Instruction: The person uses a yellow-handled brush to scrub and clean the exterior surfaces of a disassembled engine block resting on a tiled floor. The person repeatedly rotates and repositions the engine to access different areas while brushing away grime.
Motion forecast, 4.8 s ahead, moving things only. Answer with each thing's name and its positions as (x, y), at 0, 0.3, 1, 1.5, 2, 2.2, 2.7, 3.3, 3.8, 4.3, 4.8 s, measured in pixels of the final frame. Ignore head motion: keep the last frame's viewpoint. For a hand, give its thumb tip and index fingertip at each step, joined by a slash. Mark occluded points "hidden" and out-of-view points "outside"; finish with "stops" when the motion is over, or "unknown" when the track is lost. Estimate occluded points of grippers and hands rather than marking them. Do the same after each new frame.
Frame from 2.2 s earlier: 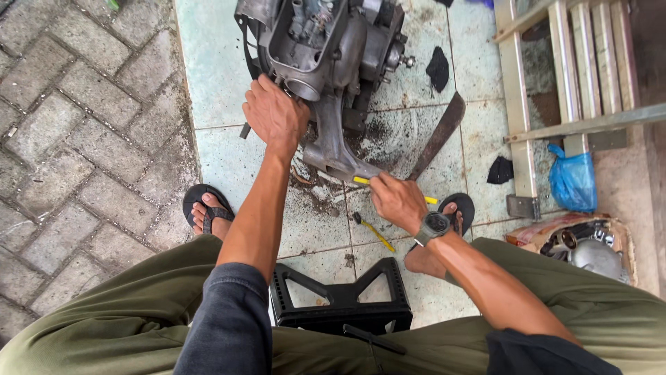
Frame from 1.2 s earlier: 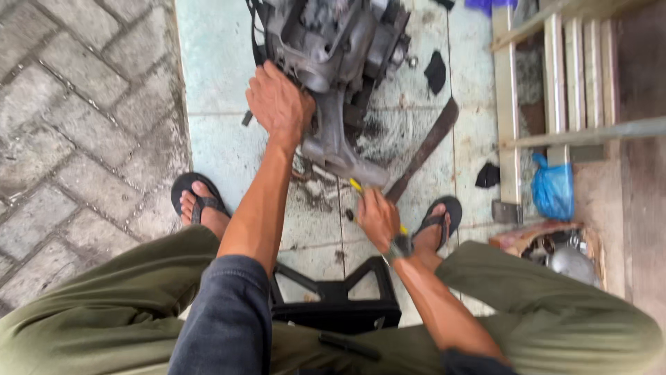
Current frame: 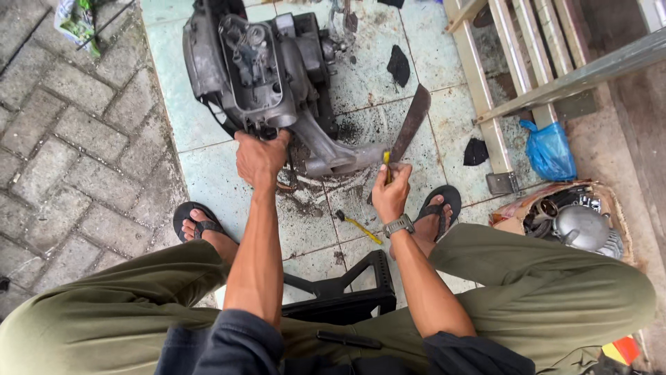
yellow-handled brush: (387, 168) (382, 165) (369, 170) (382, 162) (419, 146) (378, 161) (384, 159) (349, 156) (332, 157) (308, 157) (304, 145)
left hand: (283, 137)/(250, 140) (286, 139)/(254, 145) (290, 133)/(258, 140) (286, 136)/(255, 143) (285, 138)/(254, 145) (286, 139)/(254, 146) (287, 135)/(257, 145) (261, 129)/(258, 136) (228, 142)/(236, 142) (255, 139)/(263, 153) (256, 143)/(272, 154)
right hand: (387, 165)/(391, 169) (372, 163)/(375, 166) (366, 172)/(367, 173) (379, 164)/(381, 167) (415, 144)/(417, 150) (374, 163)/(378, 167) (379, 158)/(385, 158) (342, 161)/(346, 154) (318, 159)/(328, 159) (283, 160)/(306, 165) (284, 161)/(291, 164)

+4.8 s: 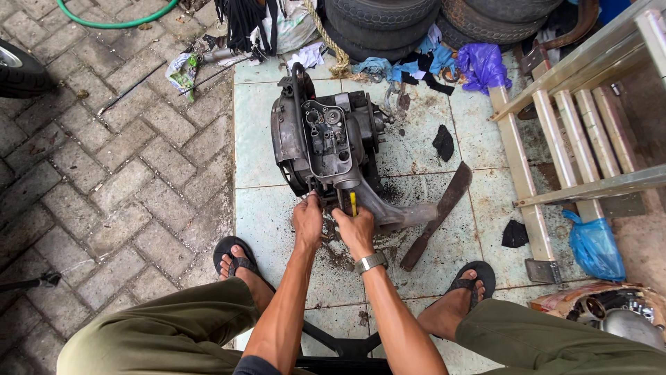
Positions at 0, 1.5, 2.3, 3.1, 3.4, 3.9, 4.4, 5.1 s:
grey metal engine block: (331, 144) (345, 134) (350, 148) (352, 161) (352, 161) (356, 162) (354, 159) (382, 144)
yellow-handled brush: (354, 205) (436, 178) (457, 117) (508, 142) (501, 151) (438, 185) (421, 191) (498, 170)
left hand: (312, 196)/(324, 208) (258, 98)/(261, 105) (311, 193)/(302, 168) (230, 189)/(234, 182) (217, 185)/(224, 180) (286, 181)/(276, 181) (294, 182)/(287, 187) (321, 210)/(311, 217)
right hand: (333, 216)/(339, 220) (421, 168)/(423, 183) (450, 112)/(453, 121) (495, 147)/(492, 146) (490, 157)/(492, 162) (408, 195)/(422, 181) (385, 189)/(408, 199) (474, 174)/(482, 165)

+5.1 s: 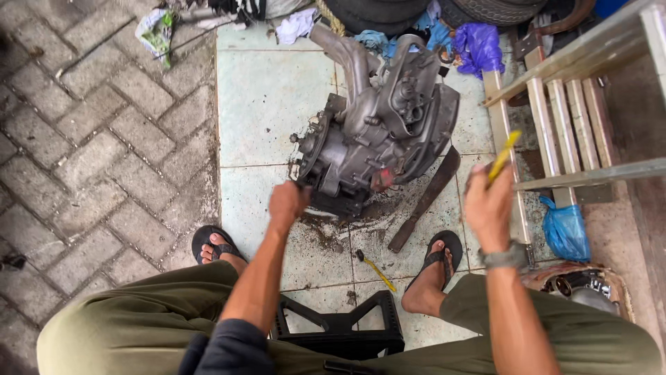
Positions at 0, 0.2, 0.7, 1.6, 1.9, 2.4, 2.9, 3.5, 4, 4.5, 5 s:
yellow-handled brush: (499, 164) (393, 210) (367, 188) (377, 219) (385, 220) (375, 219) (385, 218) (387, 216) (380, 217) (388, 215) (379, 218)
left hand: (311, 194)/(300, 201) (283, 169)/(280, 162) (291, 158)/(290, 152) (373, 142)/(384, 142) (372, 146)/(369, 142) (367, 142)/(357, 147) (370, 148)/(366, 153) (375, 151)/(362, 153) (365, 145)/(357, 153) (373, 152)/(359, 162) (381, 158)/(377, 157)
right hand: (475, 167)/(483, 157) (391, 229)/(384, 233) (361, 207)/(351, 208) (376, 241)/(372, 242) (383, 242)/(378, 244) (374, 244)/(370, 244) (383, 242)/(378, 241) (384, 241)/(379, 241) (377, 241)/(372, 241) (384, 241)/(379, 243) (378, 245)/(371, 245)

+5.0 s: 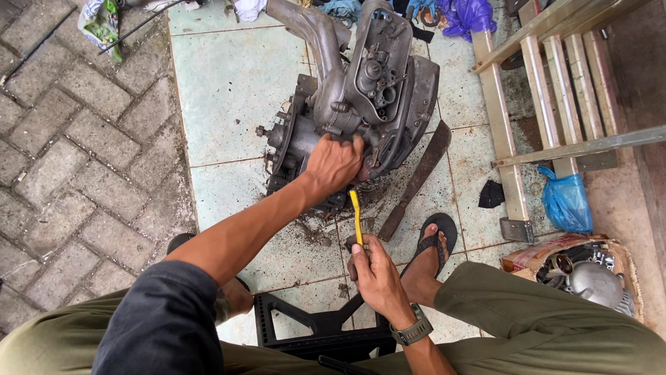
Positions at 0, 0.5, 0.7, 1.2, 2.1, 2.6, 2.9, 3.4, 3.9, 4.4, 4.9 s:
yellow-handled brush: (357, 218) (357, 219) (360, 220) (358, 220) (355, 222) (354, 223) (354, 223) (356, 224) (359, 222) (357, 222) (356, 150)
left hand: (357, 148)/(354, 146) (343, 151)/(366, 129) (343, 150)/(340, 151) (356, 150)/(363, 124) (365, 171)/(362, 121) (353, 146)/(348, 143) (347, 140)/(346, 135) (334, 146)/(328, 152) (349, 151)/(345, 152) (336, 161)/(328, 161) (225, 119)/(226, 111)
right hand: (356, 249)/(351, 247) (355, 249)/(351, 251) (359, 251)/(351, 248) (357, 251)/(350, 249) (354, 254)/(346, 248) (352, 256)/(346, 254) (353, 255)/(346, 254) (356, 255)/(350, 255) (357, 254)/(350, 250) (358, 252)/(351, 248) (350, 172)/(331, 176)

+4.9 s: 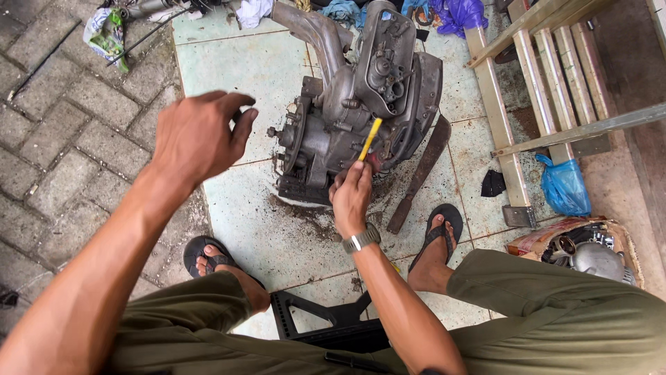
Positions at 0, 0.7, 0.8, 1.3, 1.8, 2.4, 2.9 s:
yellow-handled brush: (368, 143) (353, 191) (393, 201) (433, 145) (463, 110) (394, 170) (390, 156)
left hand: (250, 117)/(249, 110) (291, 157)/(309, 107) (291, 156)/(311, 108) (295, 156)/(305, 118) (326, 186)/(317, 152) (295, 196)/(296, 168) (268, 199)/(274, 172)
right hand: (364, 164)/(345, 169) (350, 209)/(339, 211) (377, 208)/(374, 201) (375, 159)/(424, 154) (420, 154)/(456, 140) (390, 190)/(393, 180) (379, 180)/(382, 171)

